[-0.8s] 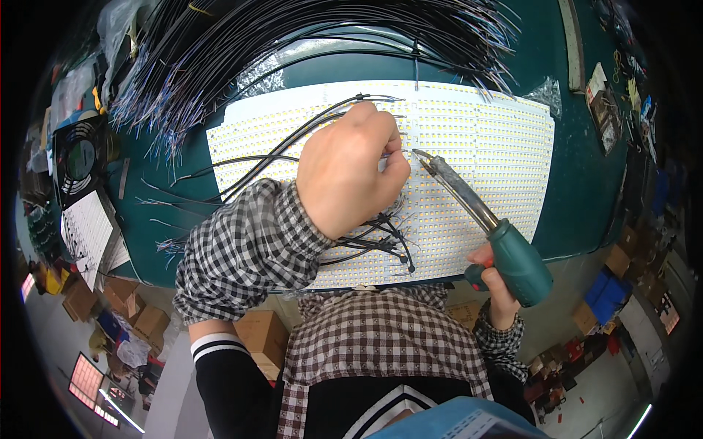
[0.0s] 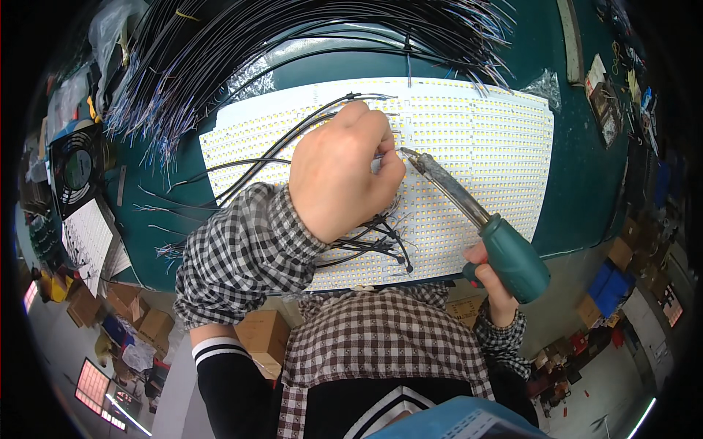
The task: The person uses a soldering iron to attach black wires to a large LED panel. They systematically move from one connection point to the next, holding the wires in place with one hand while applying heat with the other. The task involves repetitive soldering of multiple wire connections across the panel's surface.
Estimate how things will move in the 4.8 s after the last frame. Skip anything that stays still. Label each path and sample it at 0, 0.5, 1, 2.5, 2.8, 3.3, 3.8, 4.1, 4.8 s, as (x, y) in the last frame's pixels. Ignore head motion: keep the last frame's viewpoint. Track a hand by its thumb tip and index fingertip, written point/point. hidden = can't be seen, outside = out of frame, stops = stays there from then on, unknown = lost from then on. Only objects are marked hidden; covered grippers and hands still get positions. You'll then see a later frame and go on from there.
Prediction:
green soldering gun: (493, 229) (502, 231) (519, 231) (517, 232) (509, 234) (495, 235) (490, 234) (501, 233) (517, 228)
black wire with stripped ends: (378, 156) (377, 155) (357, 136) stops
black wire with stripped ends: hidden hidden (384, 181) (377, 165) (377, 165) (385, 161) (384, 160) (383, 161) (364, 156)
left hand: (390, 156)/(379, 148) (382, 151)/(378, 147) (383, 181)/(375, 172) (386, 161)/(381, 155) (384, 158)/(382, 154) (385, 160)/(385, 156) (385, 161)/(384, 155) (384, 159)/(382, 156) (378, 200)/(366, 191)
right hand: (463, 268)/(481, 229) (468, 272)/(483, 237) (498, 272)/(491, 232) (502, 273)/(491, 235) (492, 278)/(483, 247) (465, 276)/(479, 244) (461, 273)/(478, 237) (484, 272)/(479, 253) (495, 271)/(495, 225)

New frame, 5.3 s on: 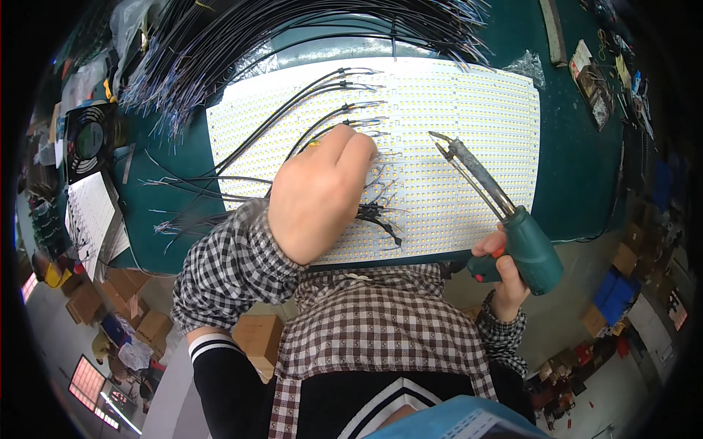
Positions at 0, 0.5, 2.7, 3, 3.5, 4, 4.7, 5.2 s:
green soldering gun: (516, 219) (514, 220) (494, 229) (499, 227) (518, 220) (520, 222) (514, 224) (506, 229)
black wire with stripped ends: (376, 157) (364, 152) (378, 156) (378, 152) (360, 148) hidden hidden hidden
left hand: (362, 162)/(363, 157) (378, 152)/(373, 147) (381, 153)/(379, 148) (383, 149)/(380, 143) (375, 188)/(365, 182) (382, 169)/(377, 163) (380, 162)/(375, 158) (380, 161)/(378, 157)
right hand: (497, 262)/(495, 219) (494, 261)/(493, 217) (462, 270)/(477, 237) (469, 268)/(481, 235) (499, 261)/(497, 218) (502, 264)/(500, 218) (497, 263)/(488, 227) (492, 269)/(481, 236)

